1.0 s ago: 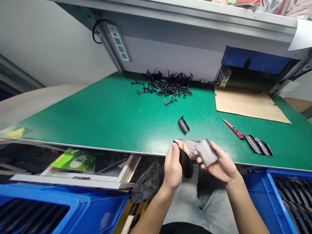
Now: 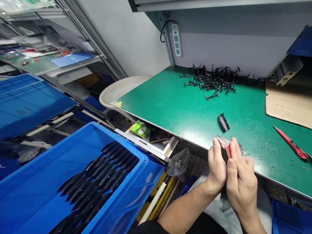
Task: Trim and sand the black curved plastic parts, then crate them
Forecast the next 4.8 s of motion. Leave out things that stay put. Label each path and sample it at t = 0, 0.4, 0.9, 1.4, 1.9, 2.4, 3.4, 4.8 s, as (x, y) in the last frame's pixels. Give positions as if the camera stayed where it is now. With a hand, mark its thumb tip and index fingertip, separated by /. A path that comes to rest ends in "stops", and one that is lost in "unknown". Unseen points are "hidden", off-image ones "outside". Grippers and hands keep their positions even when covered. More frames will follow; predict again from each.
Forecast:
red sanding pad: (229, 151) (231, 153) (230, 151) (227, 163) (253, 174) (231, 163) (230, 161) (267, 134)
black curved plastic part: (224, 153) (225, 161) (225, 154) (220, 156) (226, 165) (224, 164) (227, 164) (219, 162)
left hand: (214, 137)/(220, 154) (212, 144)/(221, 159) (211, 135)/(217, 153) (207, 131)/(215, 149) (213, 134)/(223, 153) (212, 138)/(219, 158) (219, 137)/(220, 156) (212, 138)/(219, 153)
right hand: (229, 166)/(234, 148) (232, 166)/(234, 148) (232, 168)/(235, 149) (231, 171)/(236, 152) (257, 192)/(259, 165) (235, 178)/(239, 158) (235, 175)/(238, 156) (268, 141)/(268, 131)

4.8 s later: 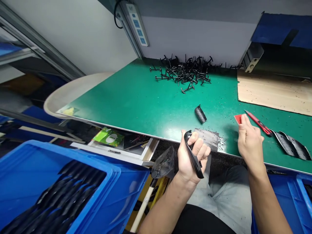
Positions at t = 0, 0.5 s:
black curved plastic part: (193, 156) (190, 107)
left hand: (185, 132)/(191, 147) (192, 109)/(189, 112)
right hand: (239, 125)/(239, 116) (251, 120)/(253, 113)

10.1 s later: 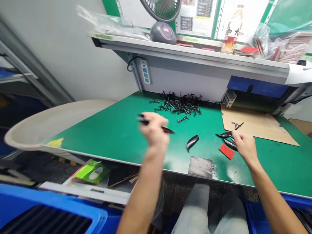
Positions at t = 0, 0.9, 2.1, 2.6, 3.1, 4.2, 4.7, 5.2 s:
red utility knife: hidden (255, 144) (226, 183) hidden hidden (247, 174) (249, 148) (257, 172)
black curved plastic part: (157, 125) (190, 180) (189, 188) (154, 140) stops
black curved plastic part: (193, 142) (193, 142) (193, 142) (193, 142) (199, 142) (206, 168) (198, 144) (198, 144)
black curved plastic part: (230, 144) (230, 144) (230, 144) (230, 144) (230, 144) (230, 144) (233, 146) (221, 181)
left hand: (178, 119)/(175, 122) (188, 171)/(186, 176) (182, 176)/(181, 180) (160, 137)/(163, 133) (200, 147)/(197, 145) (210, 174)/(208, 176) (198, 148)/(204, 148) (225, 179)/(226, 192)
right hand: (229, 133)/(235, 149) (250, 143)/(255, 146) (216, 189)/(234, 196) unknown

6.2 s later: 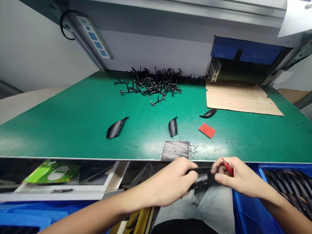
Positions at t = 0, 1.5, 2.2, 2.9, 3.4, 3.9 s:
red utility knife: (228, 168) (197, 193) (221, 186) (227, 190) (265, 144) (231, 113)
black curved plastic part: (116, 128) (116, 128) (116, 128) (116, 128) (116, 128) (123, 120)
black curved plastic part: (201, 177) (227, 132) stops
black curved plastic part: (209, 114) (180, 202) (200, 193) (201, 190) (237, 129) (236, 132)
left hand: (198, 175)/(189, 190) (183, 202)/(187, 219) (194, 193)/(189, 208) (194, 187)/(197, 196) (172, 137)/(169, 125) (130, 123)/(124, 123)
right hand: (210, 177)/(213, 179) (188, 215)/(209, 189) (203, 195)/(204, 187) (208, 185)/(216, 189) (243, 134)/(246, 136) (220, 105)/(223, 110)

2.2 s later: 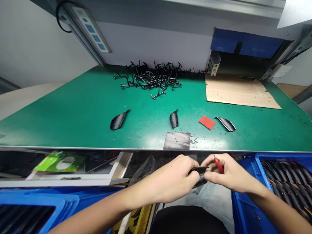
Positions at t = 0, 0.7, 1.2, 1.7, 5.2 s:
red sanding pad: (207, 122) (207, 122) (207, 122) (207, 122) (198, 171)
red utility knife: (219, 165) (224, 168) (259, 131) (230, 106) (191, 96)
black curved plastic part: (119, 120) (119, 120) (119, 120) (124, 112) (111, 110)
black curved plastic part: (200, 175) (201, 172) (235, 120) (233, 124) (233, 124)
left hand: (194, 174)/(190, 186) (195, 168)/(198, 178) (174, 124)/(171, 115) (132, 115)/(126, 115) (116, 115)/(118, 115)
right hand: (203, 175)/(204, 170) (208, 167)/(215, 171) (241, 124)/(244, 126) (220, 98)/(222, 103) (197, 165)/(189, 166)

